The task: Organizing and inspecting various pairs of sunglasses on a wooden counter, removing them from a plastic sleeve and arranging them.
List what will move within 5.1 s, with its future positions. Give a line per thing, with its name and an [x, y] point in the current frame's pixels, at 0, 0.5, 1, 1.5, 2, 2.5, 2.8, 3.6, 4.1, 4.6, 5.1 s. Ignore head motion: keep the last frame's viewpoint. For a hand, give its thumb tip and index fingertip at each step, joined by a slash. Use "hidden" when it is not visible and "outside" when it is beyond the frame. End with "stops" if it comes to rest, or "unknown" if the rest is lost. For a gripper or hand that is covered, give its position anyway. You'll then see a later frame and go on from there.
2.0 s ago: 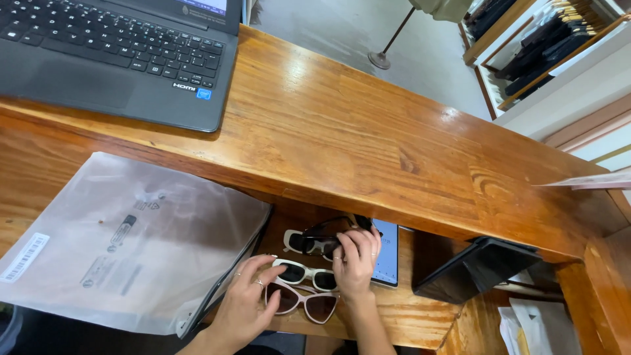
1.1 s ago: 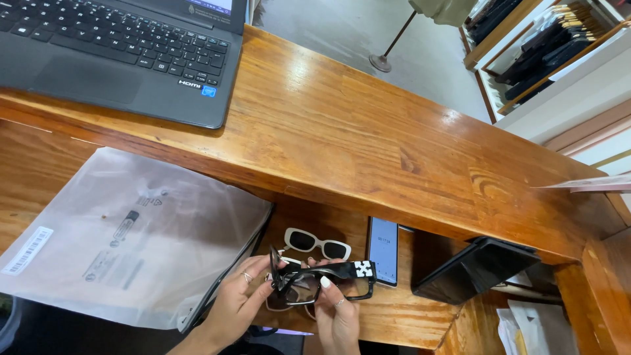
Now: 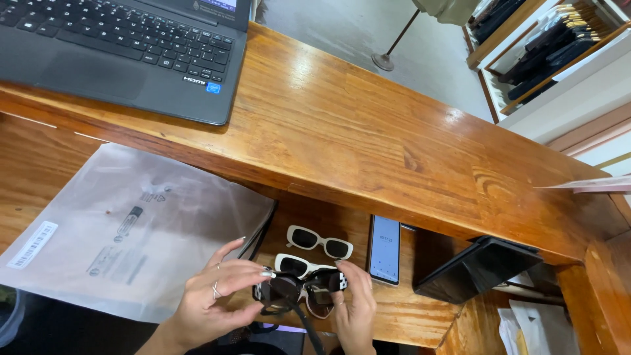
black sunglasses: [300, 288] [300, 283] [289, 305] [289, 309] [302, 298] [300, 283] [313, 274] [273, 260] [163, 203] [154, 188] [170, 189]
frosted plastic zip bag: [141, 235] [141, 235] [141, 235] [141, 235] [141, 235] [141, 235] [141, 235] [154, 235] [139, 243] [130, 238] [138, 237]
left hand: [266, 299]/[265, 279] [254, 304]/[253, 292] [248, 277]/[260, 249] [254, 330]/[274, 289] [263, 289]/[278, 283] [258, 272]/[262, 270] [262, 272]/[259, 249] [220, 288]/[238, 246] [211, 296]/[236, 254] [212, 287]/[229, 249] [273, 299]/[265, 268]
right hand: [337, 285]/[339, 266] [342, 290]/[348, 275] [343, 295]/[345, 274] [344, 285]/[340, 268] [335, 311]/[318, 284] [352, 291]/[327, 274] [356, 288]/[337, 280] [304, 265]/[295, 256] [231, 234]/[223, 224] [230, 239]/[218, 231] [326, 246]/[325, 232]

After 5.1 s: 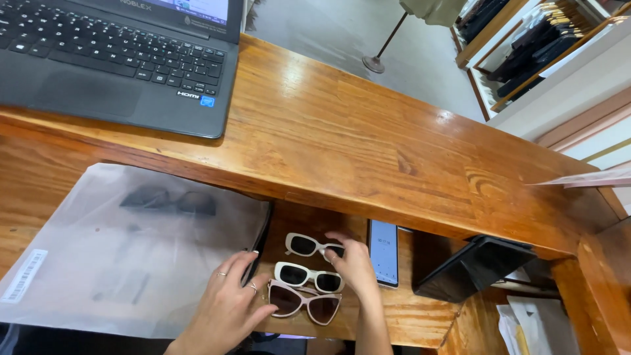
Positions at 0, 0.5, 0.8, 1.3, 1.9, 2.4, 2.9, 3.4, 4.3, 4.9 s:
white rectangular sunglasses: [317, 248] [315, 243] [296, 276] [291, 290] [300, 289] [304, 295] [311, 281] [305, 310] [309, 298] [312, 316]
left hand: [276, 306]/[267, 275] [276, 283]/[274, 252] [281, 288]/[280, 261] [274, 300]/[271, 257] [265, 291]/[270, 283] [272, 296]/[271, 293] [265, 308]/[274, 302] [259, 287]/[265, 283] [272, 291]/[269, 247] [274, 323]/[287, 289]
right hand: [326, 250]/[325, 237] [323, 252]/[324, 246] [320, 280]/[316, 281] [322, 304]/[322, 289] [350, 300]/[351, 290] [339, 313]/[334, 298] [366, 314]/[370, 305] [365, 304]/[366, 288] [356, 275]/[346, 260] [360, 285]/[357, 264]

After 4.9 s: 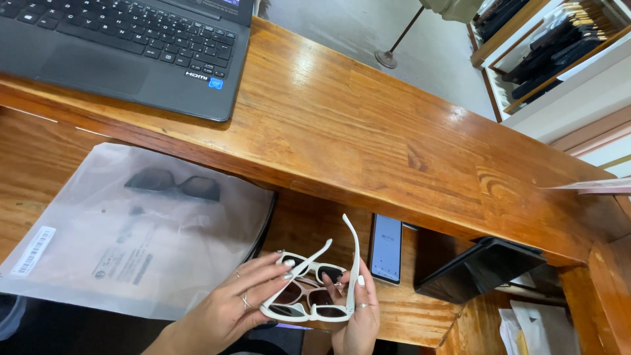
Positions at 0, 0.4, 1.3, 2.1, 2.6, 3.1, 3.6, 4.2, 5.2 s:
white rectangular sunglasses: [309, 309] [303, 314] [295, 294] [300, 284] [242, 254] [167, 204] [153, 210] stops
white thick-framed sunglasses: [313, 269] [313, 269] [313, 269] [313, 269] [313, 269] [313, 269] [313, 269] [310, 270] [303, 282]
left hand: [271, 313]/[285, 279] [266, 309]/[287, 294] [261, 273]/[270, 263] [232, 281]/[240, 256] [237, 291]/[242, 252] [228, 294]/[241, 260] [233, 286]/[240, 263] [281, 299]/[281, 269] [278, 290]/[284, 277]
right hand: [360, 281]/[357, 259] [348, 291]/[327, 273] [337, 299]/[319, 289] [344, 286]/[325, 275] [278, 251]/[266, 248] [199, 230]/[192, 222] [233, 261]/[238, 256] [315, 275]/[316, 264] [319, 299]/[326, 277]

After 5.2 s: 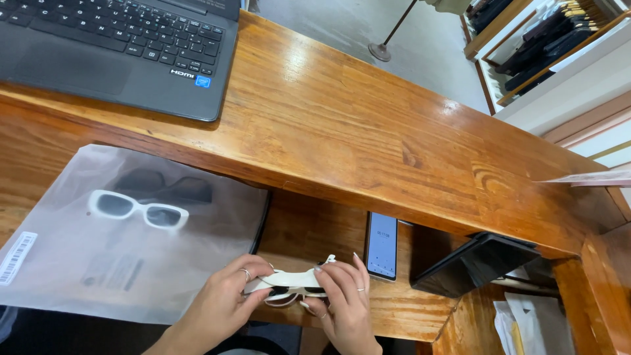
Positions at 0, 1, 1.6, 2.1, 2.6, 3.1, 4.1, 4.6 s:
white thick-framed sunglasses: [291, 282] [287, 273] [297, 283] [304, 324] [306, 321] [322, 302] [285, 273] [169, 255]
left hand: [267, 290]/[273, 276] [252, 264]/[262, 256] [265, 273]/[265, 242] [284, 351]/[287, 309] [277, 297]/[272, 288] [267, 288]/[269, 267] [221, 291]/[233, 254] [233, 292]/[242, 260]
right hand: [308, 298]/[315, 275] [343, 287]/[351, 275] [362, 289]/[374, 277] [344, 304]/[344, 288] [340, 321]/[322, 301] [363, 293]/[353, 282] [321, 277]/[316, 269] [219, 256]/[219, 242]

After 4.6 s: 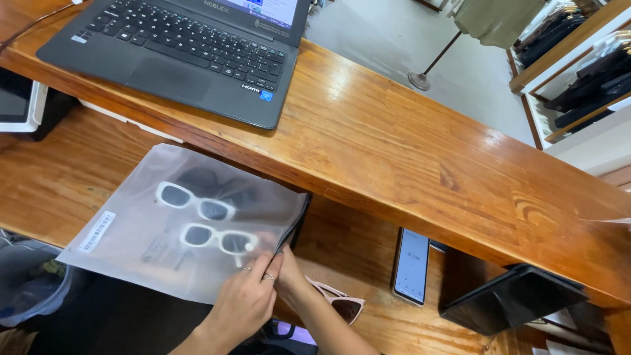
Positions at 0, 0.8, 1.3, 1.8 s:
white thick-framed sunglasses: [218, 240] [176, 223] stops
left hand: [268, 283]/[279, 255] [265, 276]/[278, 261] [297, 306]/[310, 271] [307, 296]/[306, 288]
right hand: [258, 249]/[259, 237] [292, 264]/[287, 256] [374, 303]/[372, 297] [362, 310]/[367, 300]

